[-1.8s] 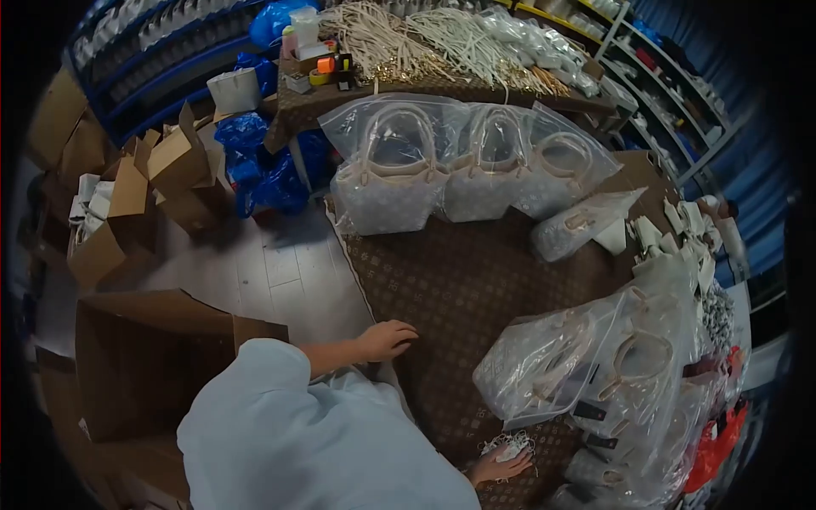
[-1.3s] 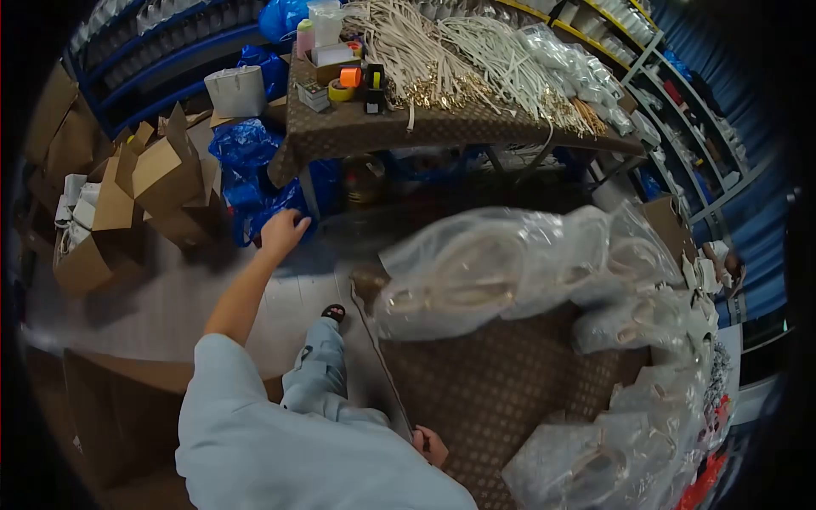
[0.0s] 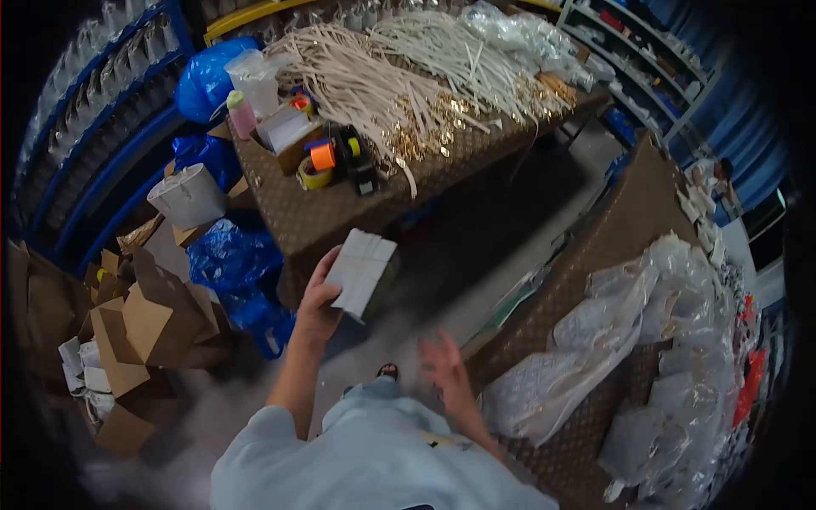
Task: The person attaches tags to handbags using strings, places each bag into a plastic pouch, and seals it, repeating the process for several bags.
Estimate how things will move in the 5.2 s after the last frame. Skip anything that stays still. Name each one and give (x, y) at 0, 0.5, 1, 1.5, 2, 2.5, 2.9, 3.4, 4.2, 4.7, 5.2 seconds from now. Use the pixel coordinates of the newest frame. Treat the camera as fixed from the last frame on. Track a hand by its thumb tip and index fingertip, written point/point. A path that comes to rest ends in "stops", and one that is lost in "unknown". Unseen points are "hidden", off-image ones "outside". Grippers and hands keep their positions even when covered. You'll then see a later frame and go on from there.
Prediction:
thick banded bundle of green tags: (365, 273) (461, 390) (446, 372) (374, 312) (363, 321) (367, 341) (365, 343) (340, 312) (300, 209) (300, 209) hidden
thin stack of green tags: hidden hidden hidden hidden hidden hidden hidden (400, 375) (411, 391) outside outside
left hand: (337, 288)/(344, 247) (417, 390)/(432, 359) (440, 400)/(420, 331) (367, 340)/(382, 308) (342, 336)/(387, 289) (346, 349)/(383, 322) (345, 350)/(382, 326) (332, 286)/(341, 290) (341, 270)/(344, 246) outside outside
right hand: (448, 360)/(441, 331) (484, 399)/(457, 373) (432, 406)/(479, 361) (363, 349)/(403, 309) (350, 353)/(385, 313) (353, 374)/(387, 335) (360, 374)/(384, 337) (392, 396)/(403, 367) (399, 405)/(420, 386) outside outside

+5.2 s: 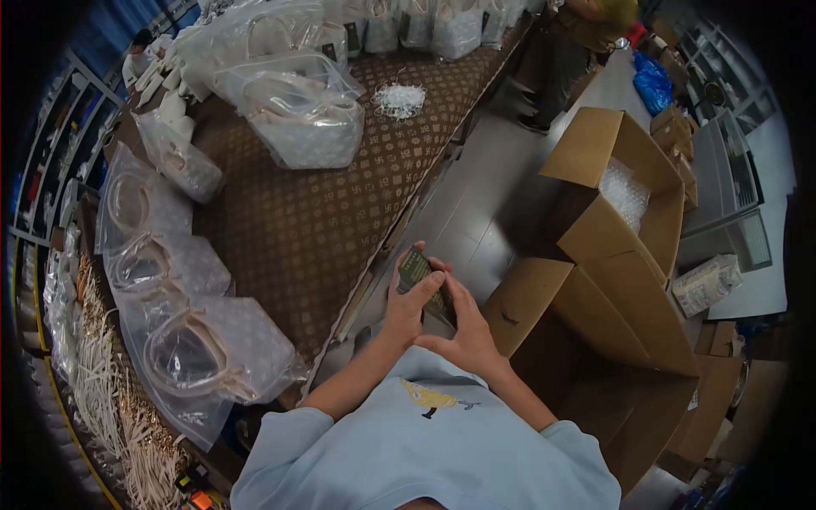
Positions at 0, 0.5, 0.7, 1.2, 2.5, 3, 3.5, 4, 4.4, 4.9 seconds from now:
thin stack of green tags: (426, 284) (419, 185) (411, 128) (424, 68) (429, 62) stops
single dark green tag: hidden hidden hidden hidden (420, 55) (412, 81) (410, 85) (400, 65) (399, 63) (394, 57)
white tag string: hidden hidden hidden hidden hidden hidden (397, 83) (382, 46) (387, 51) (389, 50)
left hand: (433, 277)/(421, 245) (418, 188)/(423, 181) (409, 134)/(398, 133) (401, 142)/(393, 143) (425, 68)/(407, 68) (397, 70)/(388, 74) (410, 78)/(407, 79) (398, 55)/(396, 59) (391, 54)/(393, 57) (392, 51)/(390, 52)
right hand: (419, 340)/(449, 272) (442, 196)/(421, 150) (434, 122)/(431, 116) (421, 65)/(420, 64) (428, 60)/(417, 54) (417, 72)/(405, 76) (404, 80)/(403, 75) (395, 37)/(386, 39) (393, 51)/(384, 46) (397, 51)/(388, 46)

